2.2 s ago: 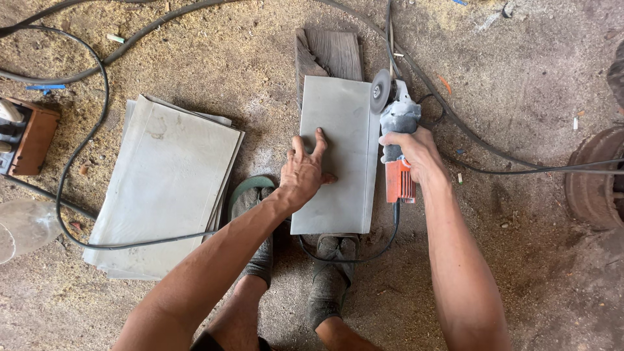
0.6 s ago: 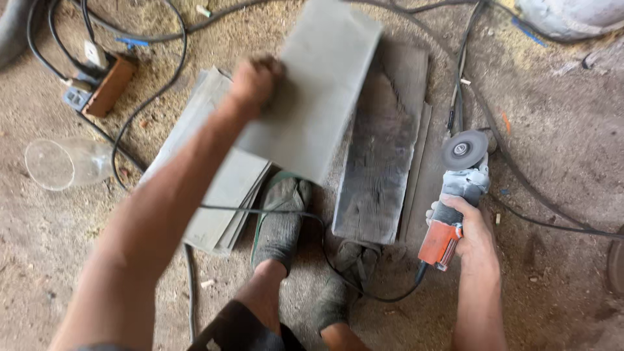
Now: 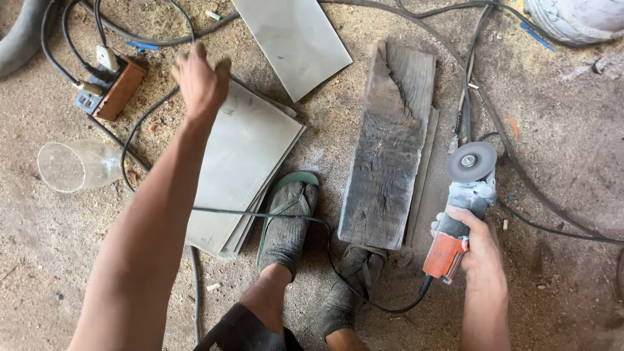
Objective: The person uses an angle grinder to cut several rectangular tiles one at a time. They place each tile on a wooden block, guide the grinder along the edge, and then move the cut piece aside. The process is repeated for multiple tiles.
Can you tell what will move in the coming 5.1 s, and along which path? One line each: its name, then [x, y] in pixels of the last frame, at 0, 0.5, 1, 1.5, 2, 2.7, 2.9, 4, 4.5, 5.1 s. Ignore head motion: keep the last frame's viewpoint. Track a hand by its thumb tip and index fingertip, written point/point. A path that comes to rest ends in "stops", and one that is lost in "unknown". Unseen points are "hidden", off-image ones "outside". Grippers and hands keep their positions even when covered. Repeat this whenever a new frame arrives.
orange and grey angle grinder: [462, 212] [457, 217] [464, 223] [463, 223] [463, 231] [444, 258] [444, 260] [442, 262] [440, 260] [441, 255]
grey rectangular tile with dark stains: [229, 164] [229, 164] [245, 169] [274, 183] [390, 89] [418, 121] stops
left hand: [230, 59]/[205, 44] [248, 153]/[203, 131] [250, 153]/[202, 129] [262, 158]/[243, 149] [340, 43]/[330, 37] [373, 150]/[371, 99] [379, 151]/[379, 102] [383, 151]/[378, 102] stops
right hand: [455, 210]/[453, 207] [450, 217]/[444, 213] [456, 223]/[455, 215] [456, 223]/[455, 216] [454, 234]/[452, 226] [428, 263]/[437, 248] [428, 266]/[439, 250] [424, 267]/[438, 252] [423, 262]/[437, 249] [425, 257]/[436, 245]

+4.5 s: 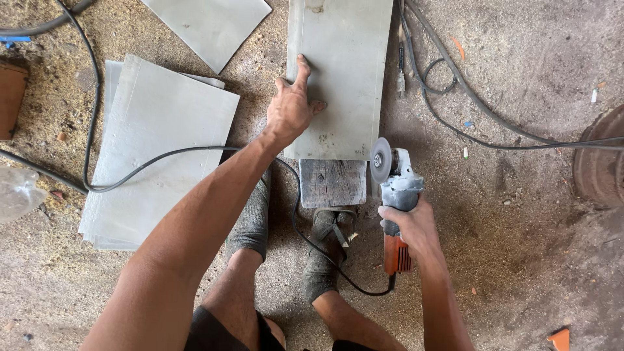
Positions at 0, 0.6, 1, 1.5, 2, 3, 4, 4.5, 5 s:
orange and grey angle grinder: [398, 205] [398, 200] [400, 196] [399, 192] [400, 191] [402, 182] stops
grey rectangular tile with dark stains: [337, 68] [338, 67] [338, 68] [338, 69] [337, 68] [338, 69] [335, 81] stops
left hand: [321, 104]/[299, 54] [322, 106]/[300, 54] [321, 105]/[301, 53] [321, 107]/[300, 54] [318, 106]/[300, 55] [319, 106]/[301, 55] [309, 117]/[300, 67] [318, 120]/[299, 71] [319, 125]/[300, 75]
right hand: [381, 212]/[395, 195] [383, 206]/[393, 191] [383, 204]/[391, 190] [384, 200]/[392, 184] [384, 199]/[391, 186] [385, 192]/[392, 178] stops

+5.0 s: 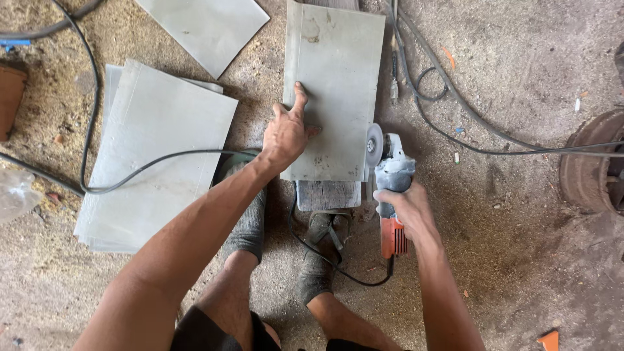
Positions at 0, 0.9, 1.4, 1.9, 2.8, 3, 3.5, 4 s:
orange and grey angle grinder: [392, 188] [392, 186] [393, 182] [389, 189] [394, 175] stops
grey rectangular tile with dark stains: [331, 94] [330, 103] [331, 106] [329, 108] [328, 112] [328, 113] [328, 117] [327, 119]
left hand: [316, 131]/[297, 82] [315, 137]/[298, 90] [314, 138]/[296, 94] [314, 143]/[296, 98] [313, 147]/[295, 100] [313, 149]/[294, 103] [314, 152]/[296, 107] [312, 153]/[294, 109]
right hand: [378, 197]/[384, 183] [377, 194]/[383, 180] [378, 191]/[384, 175] [374, 197]/[381, 181] [378, 184]/[384, 170] stops

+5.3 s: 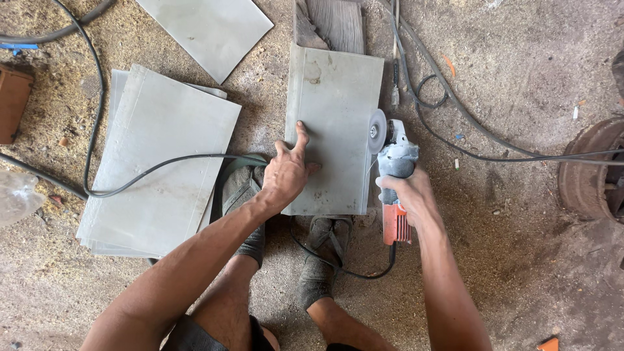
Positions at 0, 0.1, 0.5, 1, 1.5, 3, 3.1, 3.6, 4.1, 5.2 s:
orange and grey angle grinder: [396, 175] [396, 173] [396, 170] [397, 166] [397, 161] [398, 151] [398, 149] [398, 144] [400, 137] [402, 128]
right hand: [380, 183]/[387, 168] [380, 180]/[388, 165] [380, 178]/[387, 164] [381, 174]/[387, 161] [381, 169]/[387, 157] [383, 160]/[388, 148] [382, 157]/[387, 148] [383, 153]/[386, 145] [385, 145]/[389, 136] [387, 136]/[390, 126]

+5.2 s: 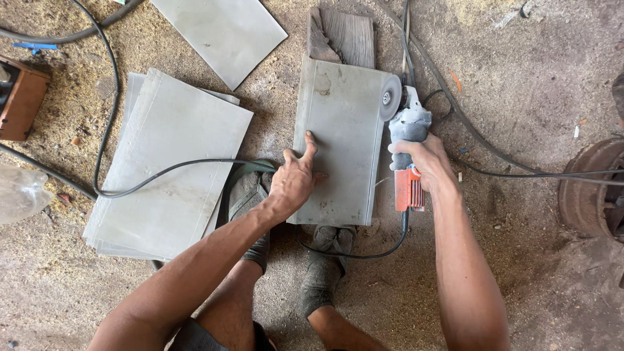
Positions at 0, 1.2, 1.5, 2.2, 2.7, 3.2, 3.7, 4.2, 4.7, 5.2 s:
orange and grey angle grinder: [409, 140] [410, 123] [411, 119] [430, 166] [434, 203] [415, 218] [404, 228] [399, 238] stops
grey rectangular tile with dark stains: [340, 143] [338, 144] [338, 144] [335, 127] [329, 110] [340, 89] [360, 105] [355, 104] stops
left hand: [325, 174]/[308, 132] [324, 174]/[309, 132] [322, 174]/[307, 130] [299, 137]/[289, 112] [345, 66]/[379, 38] [314, 111]/[296, 74] [331, 148]/[343, 98] [334, 153]/[332, 100] [324, 145]/[331, 99] [321, 145]/[332, 99]
right hand: [394, 148]/[397, 138] [396, 130]/[398, 124] [397, 127]/[400, 121] [423, 169]/[419, 165] [430, 203]/[421, 202] [406, 224]/[405, 216] [391, 232]/[395, 221] [386, 244]/[393, 229] stops

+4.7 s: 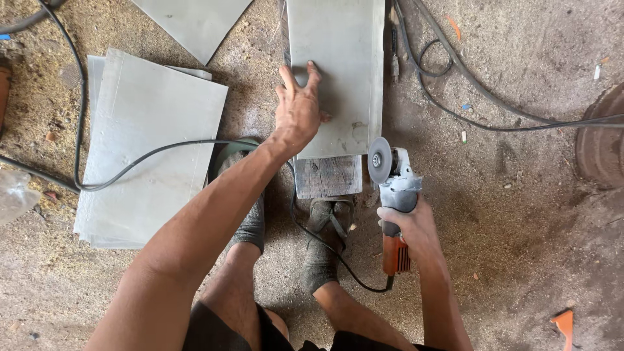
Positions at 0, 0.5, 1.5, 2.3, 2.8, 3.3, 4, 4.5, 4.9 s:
orange and grey angle grinder: [397, 205] [397, 205] [396, 199] [398, 191] [396, 192] [395, 193] [398, 184] [399, 176] [399, 170]
left hand: [308, 114]/[310, 61] [305, 114]/[311, 61] [320, 116]/[313, 62] [315, 117]/[309, 64] [313, 119]/[330, 74] [326, 140]/[328, 76] stops
right hand: [382, 213]/[392, 196] [381, 212]/[393, 193] [381, 207]/[388, 194] [383, 199]/[390, 186] [380, 200]/[389, 186] [379, 202]/[388, 188] [381, 191]/[387, 178] [381, 184]/[388, 167] [382, 179]/[388, 165]

